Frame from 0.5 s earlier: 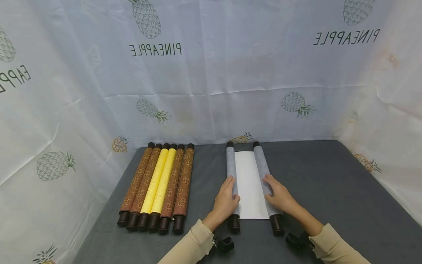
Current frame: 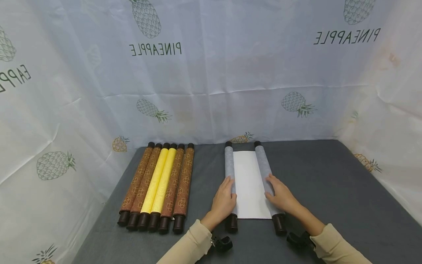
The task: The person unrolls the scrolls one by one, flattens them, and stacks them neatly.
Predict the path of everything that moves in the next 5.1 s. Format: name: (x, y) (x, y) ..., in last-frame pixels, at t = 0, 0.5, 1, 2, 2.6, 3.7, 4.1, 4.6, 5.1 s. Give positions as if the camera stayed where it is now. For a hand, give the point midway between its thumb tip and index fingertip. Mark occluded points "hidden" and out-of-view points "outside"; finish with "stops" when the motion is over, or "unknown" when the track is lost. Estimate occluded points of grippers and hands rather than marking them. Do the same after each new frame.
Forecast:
left hand: (233, 188) (231, 189) (226, 189) (222, 189) (221, 191) (217, 189) (216, 189) stops
right hand: (268, 188) (271, 187) (275, 187) (283, 187) (284, 190) (290, 188) (292, 188) (294, 187) (296, 188)

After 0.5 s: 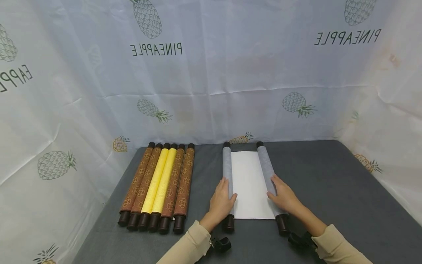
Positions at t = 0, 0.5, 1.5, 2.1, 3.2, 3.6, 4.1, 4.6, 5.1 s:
left hand: (232, 189) (227, 189) (222, 189) (221, 191) (218, 189) (216, 189) (214, 188) stops
right hand: (272, 188) (275, 188) (283, 187) (284, 190) (290, 188) (292, 189) (295, 188) stops

